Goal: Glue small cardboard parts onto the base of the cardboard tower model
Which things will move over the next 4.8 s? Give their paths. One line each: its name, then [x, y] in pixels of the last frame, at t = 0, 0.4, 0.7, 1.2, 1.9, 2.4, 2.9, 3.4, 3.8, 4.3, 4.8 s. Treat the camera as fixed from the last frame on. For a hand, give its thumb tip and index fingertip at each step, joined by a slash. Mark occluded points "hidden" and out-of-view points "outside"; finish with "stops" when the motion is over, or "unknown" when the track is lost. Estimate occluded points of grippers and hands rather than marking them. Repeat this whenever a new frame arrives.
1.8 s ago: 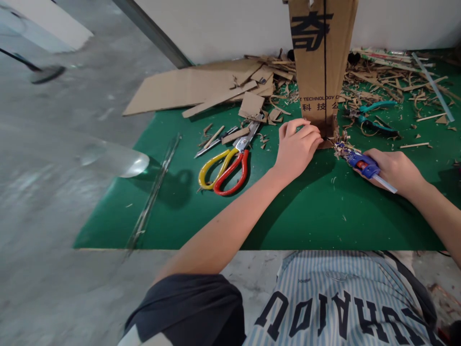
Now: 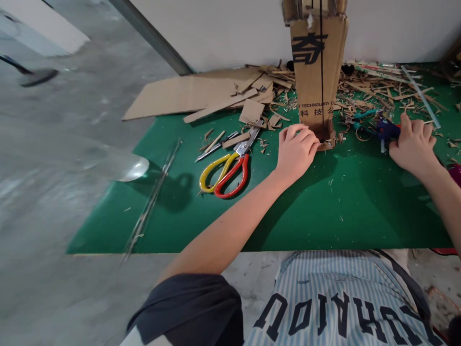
cardboard tower model: [317, 73] [309, 71] [310, 71] [309, 67] [311, 69] stops
small cardboard strip: hidden hidden hidden [333, 104] [333, 125] [322, 140] [323, 138] [324, 138] [319, 140] [320, 140] hidden
right hand: [388, 142]/[402, 114] [372, 134]/[366, 131] [358, 136]/[355, 135] [328, 101]/[334, 106] [337, 125]/[329, 128] [326, 135]/[318, 140] [335, 138]/[325, 145] [335, 141]/[326, 149] [330, 143]/[320, 148] [332, 144]/[321, 148] [330, 148]/[323, 151]

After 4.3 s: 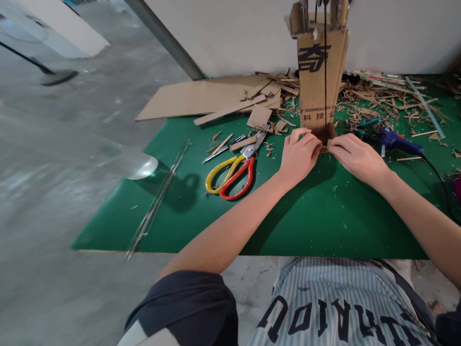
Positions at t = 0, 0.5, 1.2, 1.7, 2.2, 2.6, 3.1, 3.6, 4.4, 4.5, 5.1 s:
right hand: [338, 150]/[326, 154] [335, 155]/[328, 157] [335, 153]/[329, 156] [334, 157]/[330, 163] [334, 158]/[334, 165] [333, 152]/[331, 158] [334, 150]/[329, 154] [334, 147]/[327, 147] [336, 146]/[330, 147] [335, 152]/[332, 155] [339, 150]/[337, 148]

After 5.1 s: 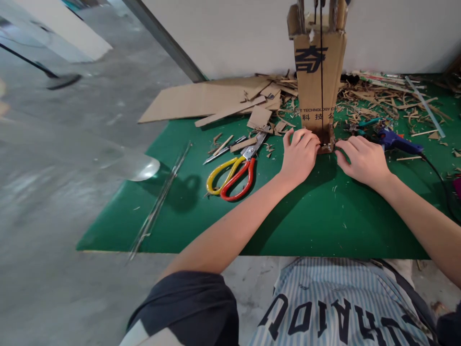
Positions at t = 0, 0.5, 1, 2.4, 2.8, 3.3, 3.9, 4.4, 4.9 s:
right hand: [339, 150]/[337, 148] [333, 147]/[327, 141] [327, 144]/[328, 147] [330, 145]/[330, 144] [332, 144]/[329, 147] [330, 143]/[326, 147] [329, 142]/[327, 148] [328, 139]/[325, 145] [327, 143]/[322, 148]

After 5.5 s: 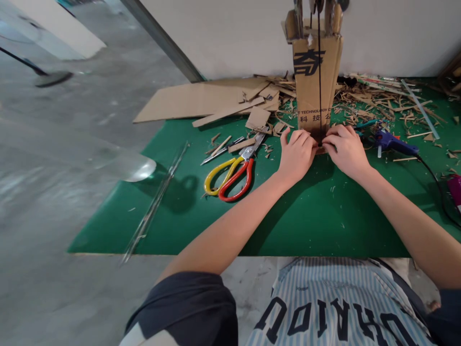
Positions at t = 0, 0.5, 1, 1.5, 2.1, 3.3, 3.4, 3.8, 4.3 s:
cardboard tower model: [316, 80] [314, 80] [316, 83] [316, 82] [315, 82] [314, 86] [319, 85] [324, 84] [305, 96]
blue hot glue gun: [390, 142] [390, 142] [390, 142] [389, 142] [388, 142] [378, 97] [381, 99] stops
left hand: [314, 146]/[316, 148] [319, 145]/[320, 138] [314, 143]/[311, 149] [315, 147]/[306, 163] [319, 151]/[310, 164] [309, 151]/[309, 136] [316, 153]/[314, 136] [341, 172]/[346, 151] [262, 61]/[291, 85]
right hand: [326, 142]/[321, 146] [338, 139]/[335, 147] [341, 170]/[338, 170] [369, 101]/[356, 105] [401, 152]/[398, 142] [387, 100]/[389, 96] [388, 93]/[395, 88] [346, 144]/[352, 147] [348, 153]/[342, 140]

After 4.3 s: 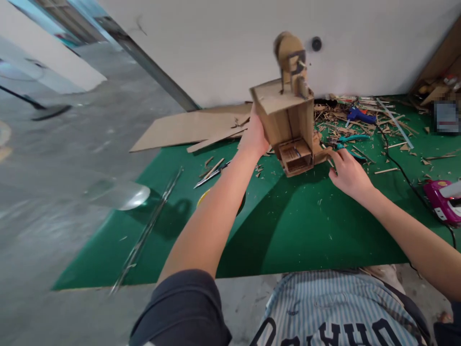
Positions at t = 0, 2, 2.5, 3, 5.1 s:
cardboard tower model: [290, 119] [277, 128] [276, 127] [279, 127] [279, 129]
right hand: [334, 167]/[327, 155] [328, 166]/[330, 176] [331, 167]/[333, 172] [331, 165]/[330, 167] [333, 168]/[337, 177]

